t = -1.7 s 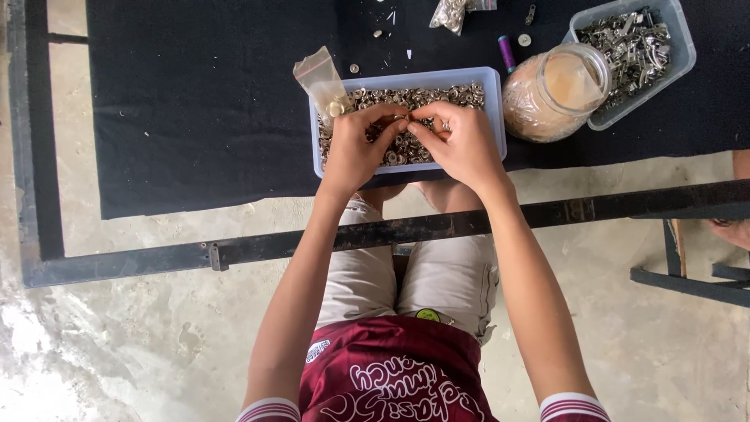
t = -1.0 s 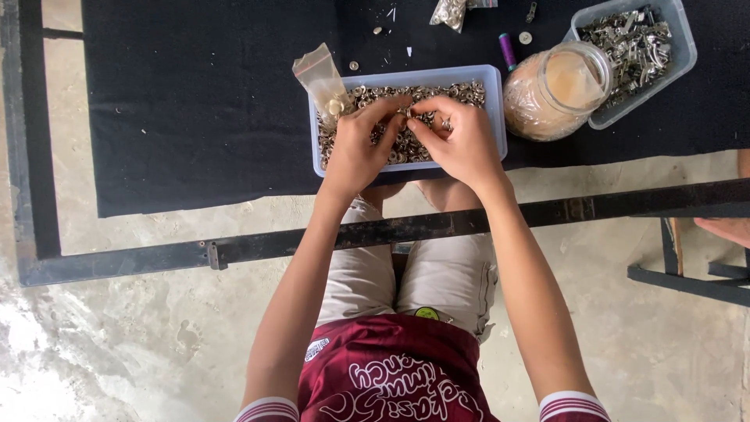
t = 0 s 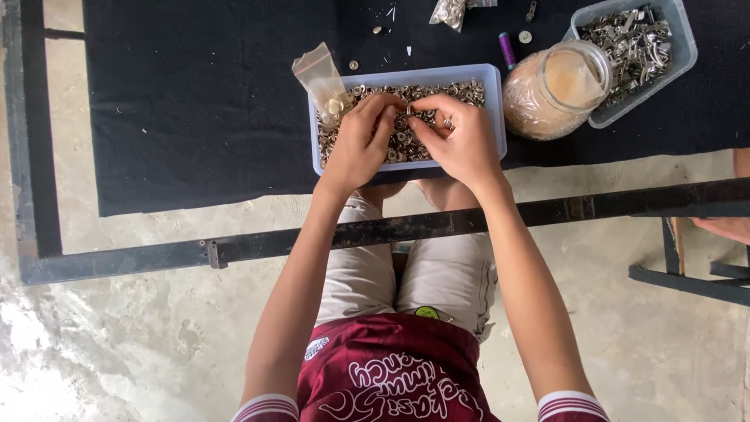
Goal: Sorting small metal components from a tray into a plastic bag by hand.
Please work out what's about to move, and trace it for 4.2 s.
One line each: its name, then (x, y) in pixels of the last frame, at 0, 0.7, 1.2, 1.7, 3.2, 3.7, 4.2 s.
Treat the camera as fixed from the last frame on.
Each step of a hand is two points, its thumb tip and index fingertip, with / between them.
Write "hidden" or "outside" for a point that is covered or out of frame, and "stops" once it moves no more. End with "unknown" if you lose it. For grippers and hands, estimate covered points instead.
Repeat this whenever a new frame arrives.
left hand: (388, 108)/(406, 107) (408, 128)/(407, 116) (405, 130)/(410, 122) (402, 129)/(412, 126) (396, 128)/(415, 126) (406, 129)/(409, 118) (405, 129)/(410, 114)

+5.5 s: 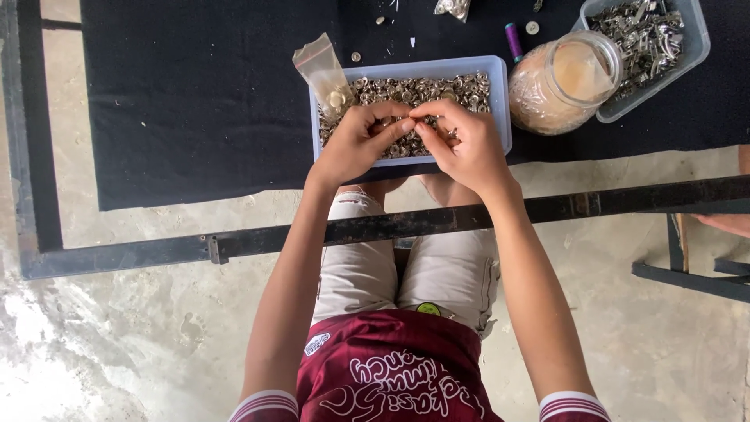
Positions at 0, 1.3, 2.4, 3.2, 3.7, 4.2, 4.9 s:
small clear zip bag: (325, 73) (325, 73) (331, 73) (384, 84) (395, 109) (392, 105) (393, 103)
handful of metal snap buttons: hidden hidden hidden (440, 105) (441, 92) (435, 85) (436, 75)
left hand: (410, 126)/(421, 117) (404, 113)/(414, 115) (331, 89)/(311, 68) (389, 99)/(393, 52) (423, 135)/(408, 79) (419, 127)/(403, 85) (417, 122)/(401, 86)
right hand: (419, 125)/(408, 113) (417, 124)/(410, 111) (434, 102)/(434, 114) (451, 106)/(430, 90) (452, 95)/(429, 83) (426, 92)/(410, 80) (424, 83)/(412, 74)

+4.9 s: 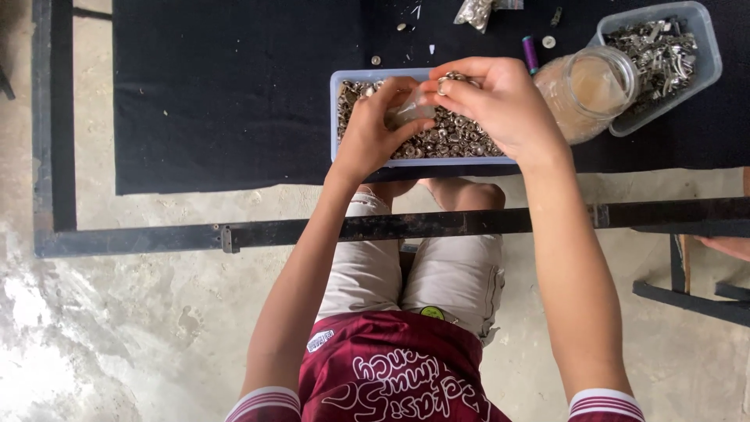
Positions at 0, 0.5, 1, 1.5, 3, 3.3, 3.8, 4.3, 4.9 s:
small clear zip bag: (411, 107) (409, 108) (408, 107) (407, 107) (406, 104) (406, 102) (398, 87) (368, 74) (384, 92)
handful of metal snap buttons: (455, 82) (449, 91) (450, 90) (446, 92) (430, 96) (438, 91) hidden hidden hidden
left hand: (432, 127)/(418, 91) (431, 128)/(419, 93) (432, 125)/(418, 95) (432, 126)/(418, 93) (427, 112)/(418, 92) (427, 112)/(418, 92) (399, 86)/(404, 70) (368, 102)/(356, 41) (403, 102)/(396, 76)
right hand: (443, 89)/(431, 80) (440, 102)/(426, 87) (449, 100)/(427, 86) (440, 104)/(428, 84) (439, 98)/(428, 82) (436, 101)/(428, 74) (446, 82)/(435, 56) (460, 121)/(463, 97) (431, 103)/(433, 91)

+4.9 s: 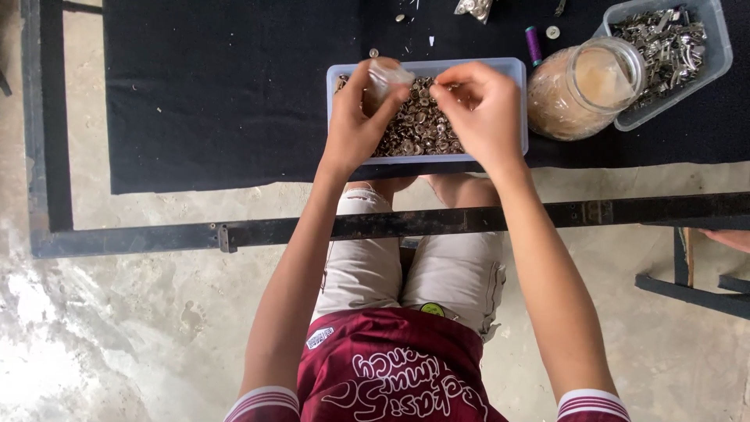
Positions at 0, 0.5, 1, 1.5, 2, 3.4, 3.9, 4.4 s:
small clear zip bag: (387, 83) (397, 92) (447, 53) stops
left hand: (407, 94)/(399, 67) (417, 108)/(414, 79) (413, 108)/(401, 74) (414, 106)/(396, 76) (411, 143)/(401, 103) (404, 132)/(413, 125) (403, 129)/(406, 121) (400, 114)/(402, 112)
right hand: (435, 94)/(437, 83) (418, 95)/(414, 81) (463, 62)/(465, 48) (478, 104)/(483, 78) (457, 127)/(476, 103) (445, 114)/(433, 104) (433, 117)/(425, 106) (428, 118)/(423, 114)

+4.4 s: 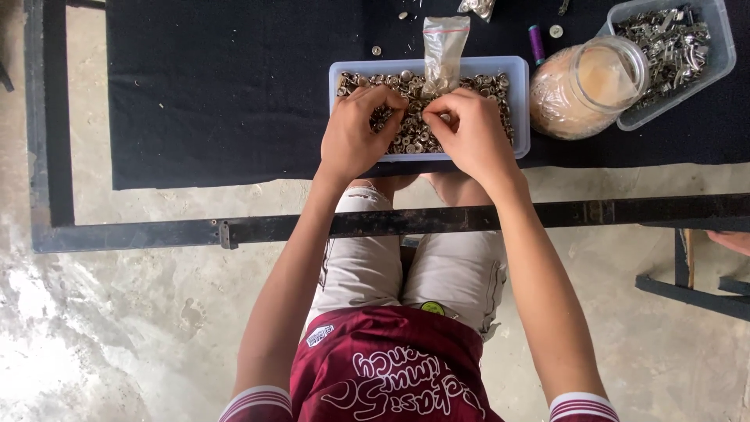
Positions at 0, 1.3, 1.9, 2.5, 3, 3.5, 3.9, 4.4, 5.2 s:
left hand: (401, 112)/(404, 110) (402, 104)/(408, 98) (436, 113)/(427, 51) (381, 128)/(387, 109) (395, 110)/(395, 103) (389, 125)/(404, 94) (400, 118)/(403, 113) (387, 105)/(402, 109) (392, 114)/(398, 111)
right hand: (430, 116)/(424, 112) (429, 114)/(424, 105) (451, 100)/(434, 92) (431, 103)/(424, 109) (417, 124)/(413, 111) (419, 121)/(413, 113) (417, 119)/(411, 109) (423, 123)/(409, 110) (411, 124)/(407, 118)

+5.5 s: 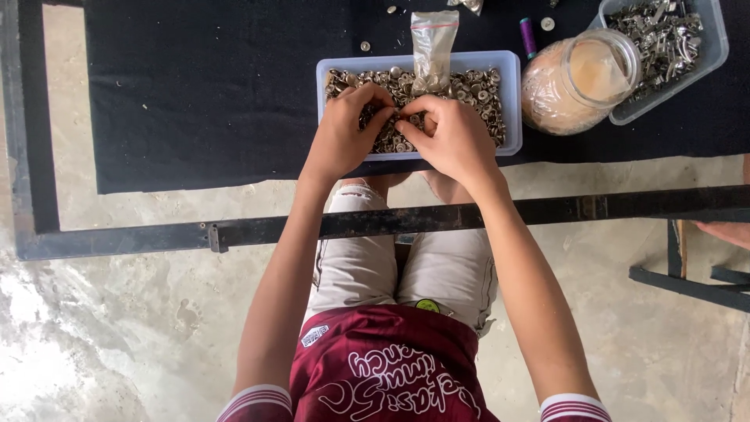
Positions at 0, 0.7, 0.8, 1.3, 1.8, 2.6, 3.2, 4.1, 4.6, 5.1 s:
left hand: (389, 110)/(392, 106) (393, 117)/(396, 99) (393, 116)/(395, 101) (395, 117)/(396, 106) (392, 116)/(397, 103) (390, 121)/(396, 106) (402, 123)/(400, 111) (388, 106)/(386, 93) (401, 121)/(398, 97) (382, 118)/(394, 109)
right hand: (402, 127)/(405, 117) (408, 120)/(407, 112) (407, 121)/(406, 111) (444, 103)/(426, 118) (405, 132)/(397, 107) (436, 97)/(431, 97) (481, 83)/(462, 80) (457, 110)/(454, 112) (492, 84)/(474, 66) (502, 81)/(475, 65)

